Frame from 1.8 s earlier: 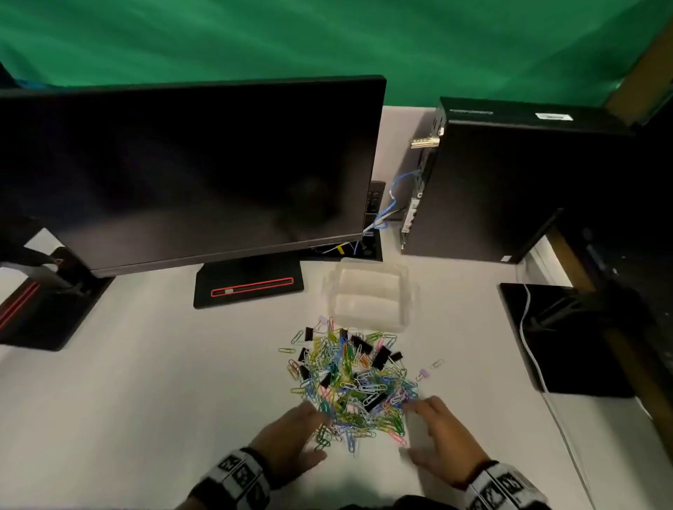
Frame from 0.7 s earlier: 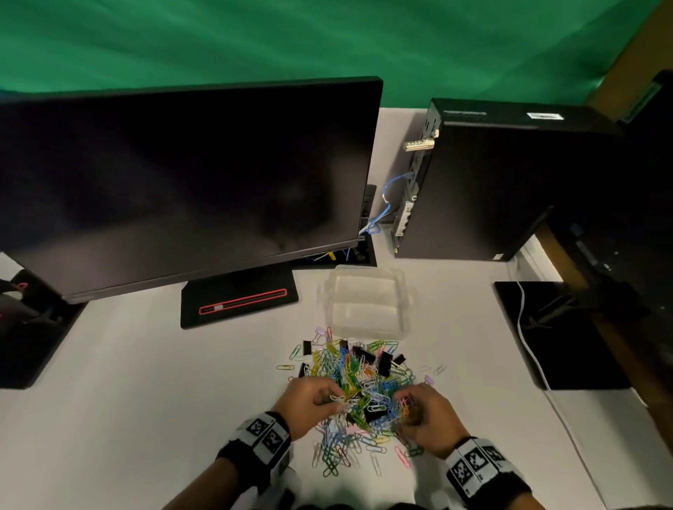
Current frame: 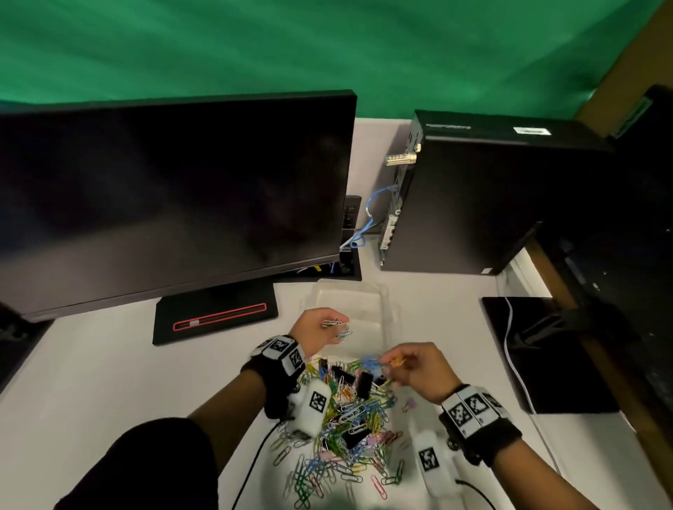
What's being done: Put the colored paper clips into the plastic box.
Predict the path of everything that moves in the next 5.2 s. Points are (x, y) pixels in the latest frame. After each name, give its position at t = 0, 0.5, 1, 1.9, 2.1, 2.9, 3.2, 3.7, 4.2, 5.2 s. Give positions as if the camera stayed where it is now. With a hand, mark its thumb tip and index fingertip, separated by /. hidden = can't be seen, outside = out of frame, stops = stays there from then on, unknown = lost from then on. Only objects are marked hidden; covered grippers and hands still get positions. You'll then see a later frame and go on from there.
bunch of colored paper clips: (376, 364) (348, 331) stops
left hand: (337, 329)/(346, 322) (311, 337)/(325, 322) (312, 420)/(316, 415) (328, 440)/(335, 420) (316, 427)/(320, 425) (303, 383)/(311, 392) (324, 334)/(334, 336) (331, 379)/(337, 369) (309, 501)/(323, 424) (320, 423)/(326, 418)
right hand: (383, 373)/(379, 366) (373, 329)/(356, 320) (405, 374)/(393, 371) (384, 447)/(379, 432) (394, 442)/(384, 428) (377, 330)/(373, 327) (379, 336)/(365, 327) (393, 353)/(382, 340) (385, 476)/(383, 401) (396, 434)/(394, 433)

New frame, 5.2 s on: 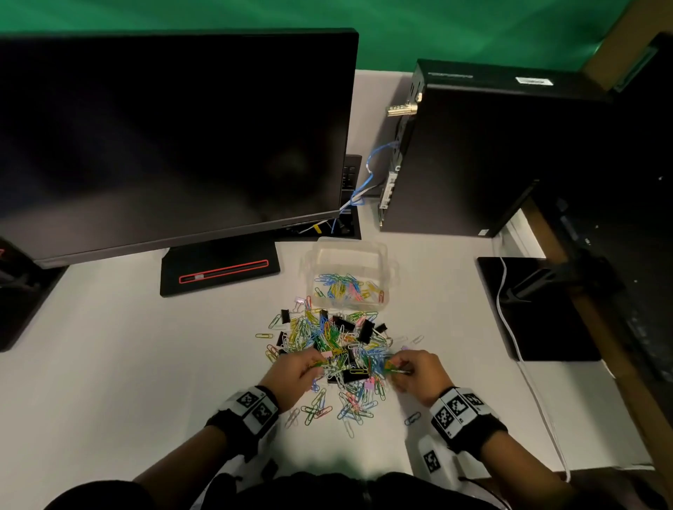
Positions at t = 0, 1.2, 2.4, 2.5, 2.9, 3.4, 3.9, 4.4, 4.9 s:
left hand: (320, 365)/(326, 362) (322, 274)/(336, 268) (320, 371)/(330, 354) (315, 363)/(329, 342) (323, 388)/(334, 348) (322, 339)/(325, 339) (325, 281)/(329, 283) (330, 266)/(343, 263) (329, 349)/(332, 332)
right hand: (391, 376)/(389, 374) (370, 282)/(364, 274) (368, 382)/(366, 363) (373, 376)/(369, 366) (387, 357)/(383, 353) (372, 284)/(370, 279) (377, 274)/(368, 267) (405, 291)/(394, 284) (431, 359)/(419, 339)

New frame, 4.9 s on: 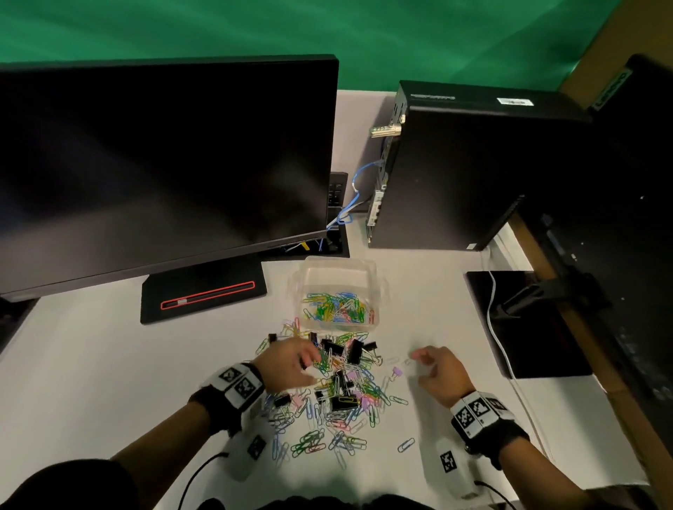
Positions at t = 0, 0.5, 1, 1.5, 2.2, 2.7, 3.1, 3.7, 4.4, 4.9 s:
small purple binder clip: hidden hidden hidden hidden (379, 385) (373, 370) (370, 357) (341, 356) (326, 340) (314, 328)
left hand: (318, 377)/(321, 358) (334, 447)/(331, 365) (320, 390)/(326, 371) (305, 368)/(308, 374) (331, 335)/(345, 317) (326, 297)/(328, 280) (301, 332)/(316, 334) (348, 362)/(343, 351) (342, 360)/(340, 349) (321, 330)/(323, 323)
right hand: (423, 381)/(411, 360) (358, 444)/(358, 368) (365, 405)/(362, 394) (383, 384)/(372, 382) (378, 392)/(368, 371) (372, 373)/(365, 357) (370, 360)/(363, 347) (349, 345)/(338, 344) (344, 335)/(329, 341) (350, 332)/(345, 324)

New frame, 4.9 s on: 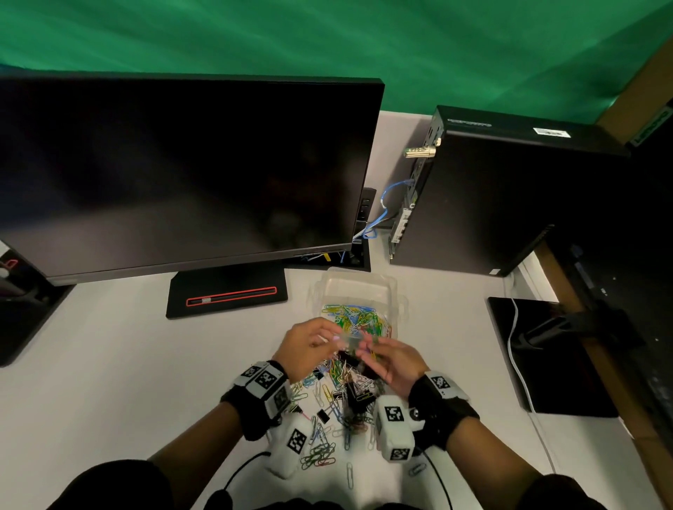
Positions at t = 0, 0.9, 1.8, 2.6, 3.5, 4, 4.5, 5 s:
small purple binder clip: (335, 339) hidden (247, 362) stops
left hand: (341, 341)/(343, 334) (273, 360)/(273, 351) (297, 462)/(315, 397) (336, 435)/(336, 408) (330, 360)/(333, 360) (341, 304)/(352, 303) (333, 322)/(343, 319) (323, 324)/(347, 320)
right hand: (368, 346)/(363, 338) (380, 426)/(387, 399) (403, 481)/(391, 409) (343, 449)/(348, 420) (375, 382)/(375, 375) (376, 316)/(372, 309) (384, 333)/(377, 325) (382, 332)/(370, 324)

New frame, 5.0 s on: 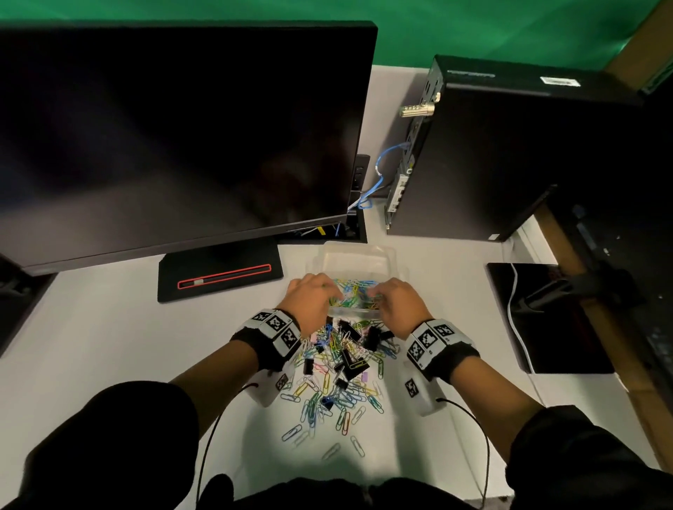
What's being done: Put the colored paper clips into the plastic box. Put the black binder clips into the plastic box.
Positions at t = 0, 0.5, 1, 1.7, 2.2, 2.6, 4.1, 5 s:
small black binder clip: hidden (341, 384) (356, 383) (377, 383) (416, 382) hidden (420, 386) (420, 386)
small black binder clip: (327, 403) (327, 403) (325, 402) (313, 393) (270, 353) (253, 354) hidden (234, 354)
large black binder clip: (355, 368) (355, 368) (355, 368) (355, 368) (355, 368) (347, 367) (270, 339) (264, 340)
left hand: (321, 300)/(346, 295) (300, 437)/(306, 398) (332, 406)/(325, 385) (310, 393)/(319, 390) (280, 347)/(283, 346) (253, 354)/(257, 348) (274, 349)/(265, 324) (316, 434)/(312, 372)
right hand: (382, 304)/(369, 297) (386, 401)/(376, 394) (354, 391)/(333, 380) (375, 394)/(374, 383) (399, 384)/(401, 358) (352, 377)/(343, 353) (362, 396)/(347, 387) (342, 403)/(337, 380)

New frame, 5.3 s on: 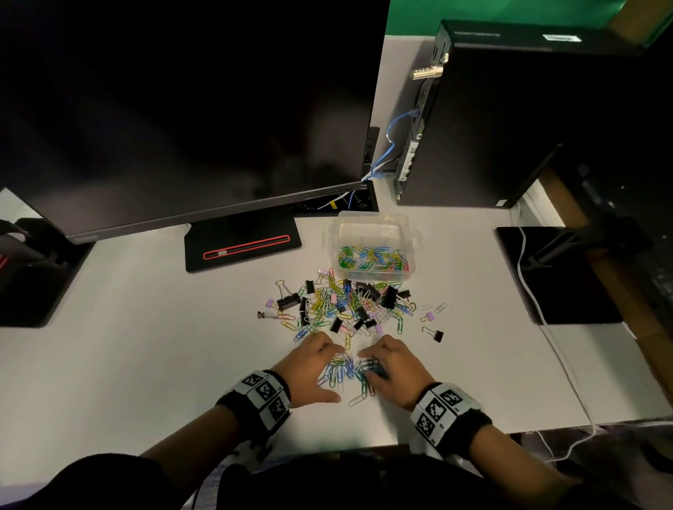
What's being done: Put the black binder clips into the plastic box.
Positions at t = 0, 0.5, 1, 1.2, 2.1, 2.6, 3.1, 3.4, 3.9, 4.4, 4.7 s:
bunch of mostly blue paper clips: (349, 371) (356, 370) (353, 366) (361, 358) (386, 251) hidden hidden hidden hidden hidden hidden
left hand: (343, 394)/(344, 342) (342, 382)/(345, 340) (355, 385)/(350, 346) (352, 365)/(351, 346) (339, 341)/(339, 335) (354, 295)/(355, 298) (365, 242)/(364, 245) (356, 243)/(373, 252) (352, 330)/(363, 320) (334, 380)/(351, 352) (334, 374)/(353, 365)
right hand: (363, 371)/(356, 348) (369, 395)/(363, 346) (355, 373)/(353, 360) (370, 362)/(362, 354) (390, 255)/(382, 248) (386, 309)/(372, 298) (400, 320)/(388, 315) (414, 330)/(397, 320) (411, 339)/(398, 339) (382, 355)/(378, 338) (371, 362)/(363, 354)

